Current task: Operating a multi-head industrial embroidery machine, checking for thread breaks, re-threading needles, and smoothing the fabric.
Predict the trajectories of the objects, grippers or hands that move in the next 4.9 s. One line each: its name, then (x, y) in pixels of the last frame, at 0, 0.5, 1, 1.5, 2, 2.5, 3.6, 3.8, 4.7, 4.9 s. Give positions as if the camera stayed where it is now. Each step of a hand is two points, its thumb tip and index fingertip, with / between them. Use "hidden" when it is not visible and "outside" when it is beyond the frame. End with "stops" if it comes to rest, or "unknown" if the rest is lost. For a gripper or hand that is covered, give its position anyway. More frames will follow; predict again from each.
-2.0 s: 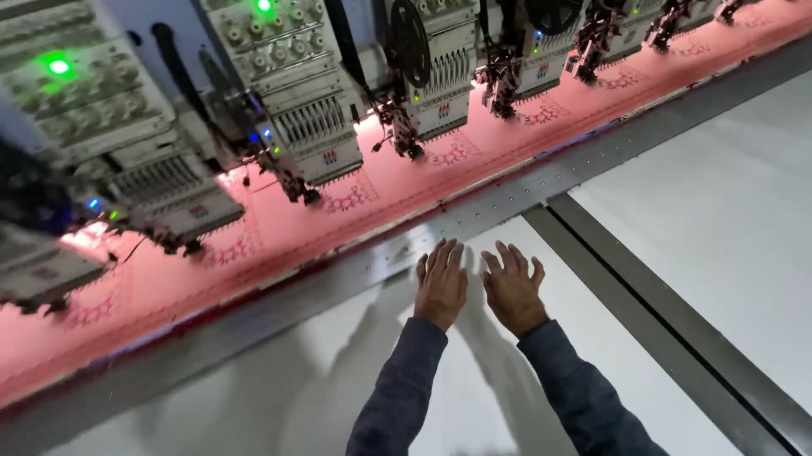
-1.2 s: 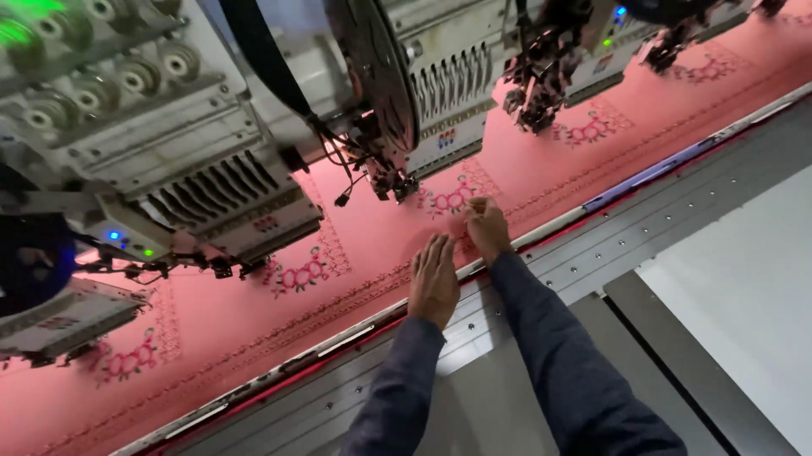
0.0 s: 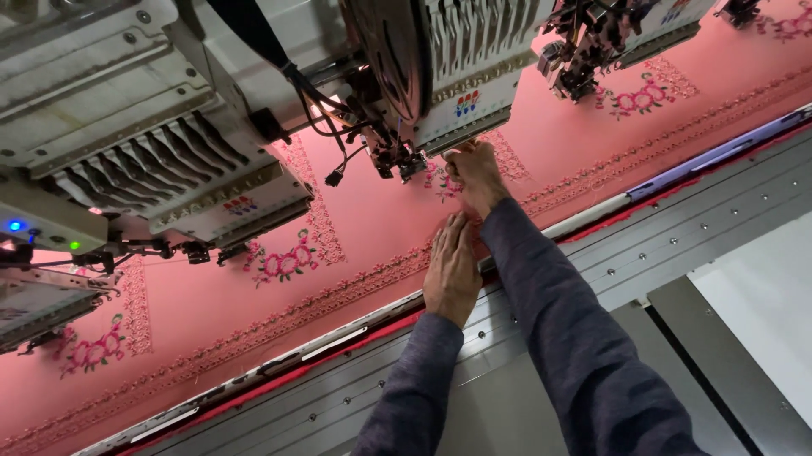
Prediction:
left hand: (470, 258)/(473, 224) (471, 257)/(473, 229) (460, 245)/(467, 221) (464, 205)/(480, 207) (531, 322)/(554, 326) (479, 271)/(502, 284) (467, 302)/(488, 299) (465, 314)/(491, 287) outside outside
right hand: (453, 161)/(451, 145) (447, 162)/(454, 151) (466, 174)/(486, 167) (497, 248)/(499, 235) (481, 156)/(476, 161) (471, 144)/(475, 149) (465, 143)/(464, 146) (470, 143)/(461, 139) outside unknown

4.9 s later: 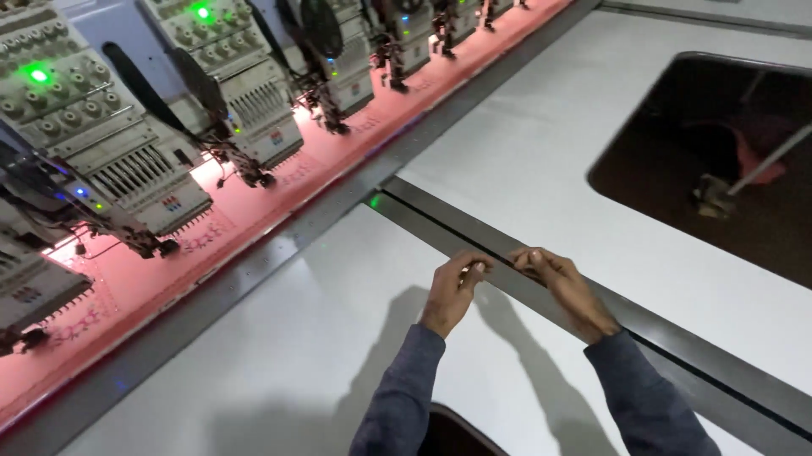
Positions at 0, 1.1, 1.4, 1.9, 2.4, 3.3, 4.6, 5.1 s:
left hand: (480, 263)/(493, 264) outside unknown
right hand: (527, 247)/(509, 266) outside unknown

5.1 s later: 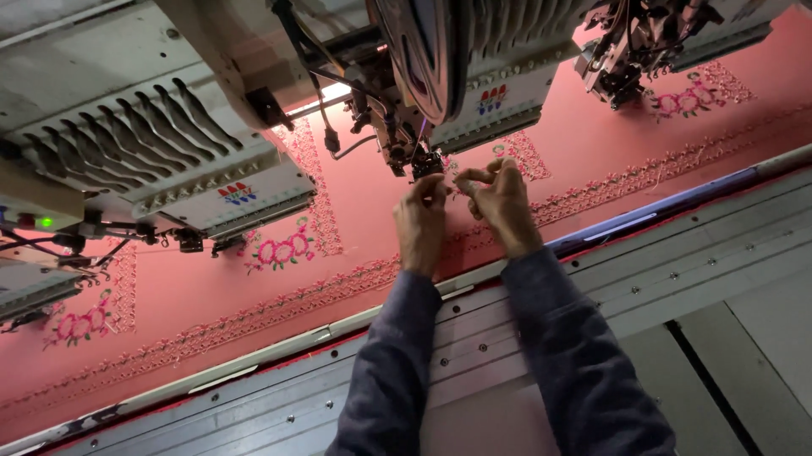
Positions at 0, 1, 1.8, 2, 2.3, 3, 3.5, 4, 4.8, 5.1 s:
thin pale thread strand: (449, 185) (449, 168) (436, 190) (449, 187) (440, 184) (437, 175) (447, 158) (452, 155) (462, 172) (449, 141)
left hand: (443, 186)/(447, 177) (460, 220)/(470, 218) (424, 192)/(428, 180) (446, 178)/(450, 172) (431, 195)/(445, 191) (423, 177)/(432, 174) (441, 200)/(445, 184) (445, 196)/(452, 181) (457, 215)/(467, 213) (452, 204)/(466, 200)
right hand: (457, 178)/(485, 169) (469, 179)/(453, 170) (453, 209)/(439, 205) (456, 224)/(434, 220) (456, 191)/(446, 183) (443, 212)/(430, 217) (463, 176)/(450, 151) (467, 169)/(453, 158) (478, 167)/(471, 168) (469, 137)/(466, 134)

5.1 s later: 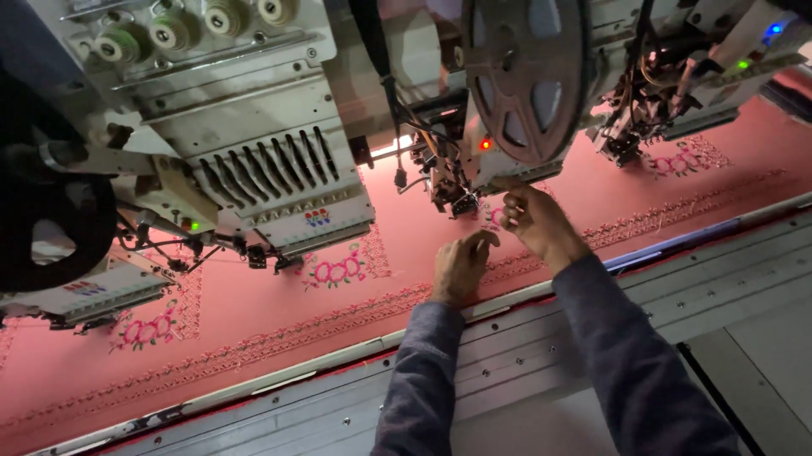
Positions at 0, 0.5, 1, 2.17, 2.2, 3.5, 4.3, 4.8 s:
thin pale thread strand: (487, 190) (492, 194) (485, 207) (506, 230) (506, 230) (488, 252) (385, 379) outside
left hand: (487, 244)/(499, 241) (486, 247)/(496, 253) (487, 250)/(498, 253) (498, 260)/(509, 256) (500, 262)/(511, 260) (478, 254)/(487, 251) (363, 388)/(377, 384) outside
right hand: (505, 188)/(501, 186) (505, 197)/(499, 180) (486, 209)/(496, 198) (497, 216)/(496, 223) (502, 214)/(498, 220) (492, 257)/(491, 259) (405, 406)/(407, 417) outside

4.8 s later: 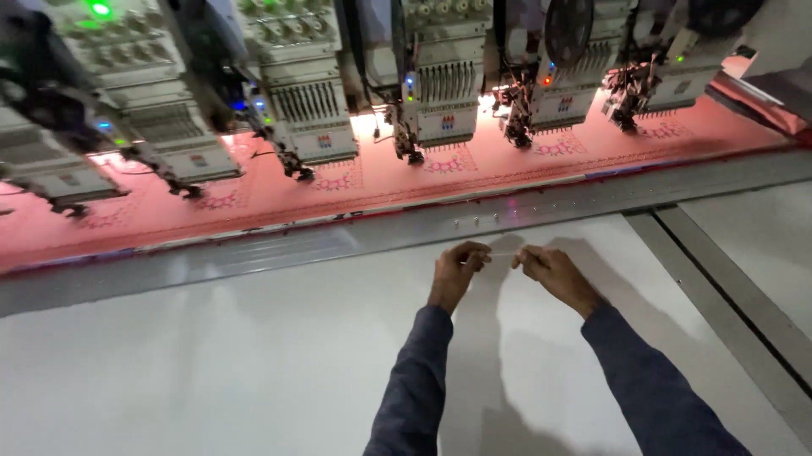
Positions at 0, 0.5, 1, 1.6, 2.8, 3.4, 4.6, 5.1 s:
thin pale thread strand: (502, 255) (485, 366) hidden hidden hidden hidden hidden hidden
left hand: (486, 256)/(494, 250) (457, 362)/(462, 360) outside outside unknown
right hand: (522, 252)/(520, 273) (516, 379)/(517, 375) outside outside unknown

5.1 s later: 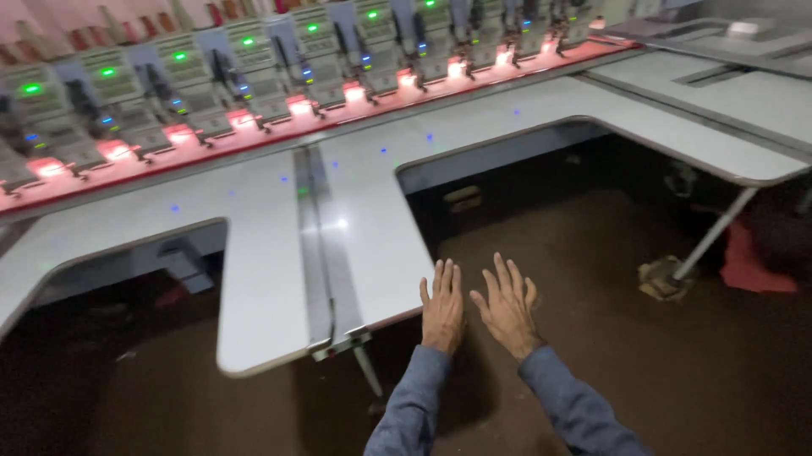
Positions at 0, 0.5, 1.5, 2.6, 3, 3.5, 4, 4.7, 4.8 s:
left hand: (455, 310)/(454, 266) (545, 244)/(549, 212) (568, 114)/(564, 105) (534, 63)/(534, 55) (529, 66)/(531, 52) (525, 71)/(527, 61) (522, 64)/(518, 59) (522, 54)/(517, 50) (521, 54)/(516, 49)
right hand: (470, 289)/(483, 271) (569, 224)/(578, 216) (589, 110)/(592, 103) (540, 73)/(542, 67) (537, 67)/(541, 58) (538, 76)/(540, 73) (533, 91)/(535, 85) stops

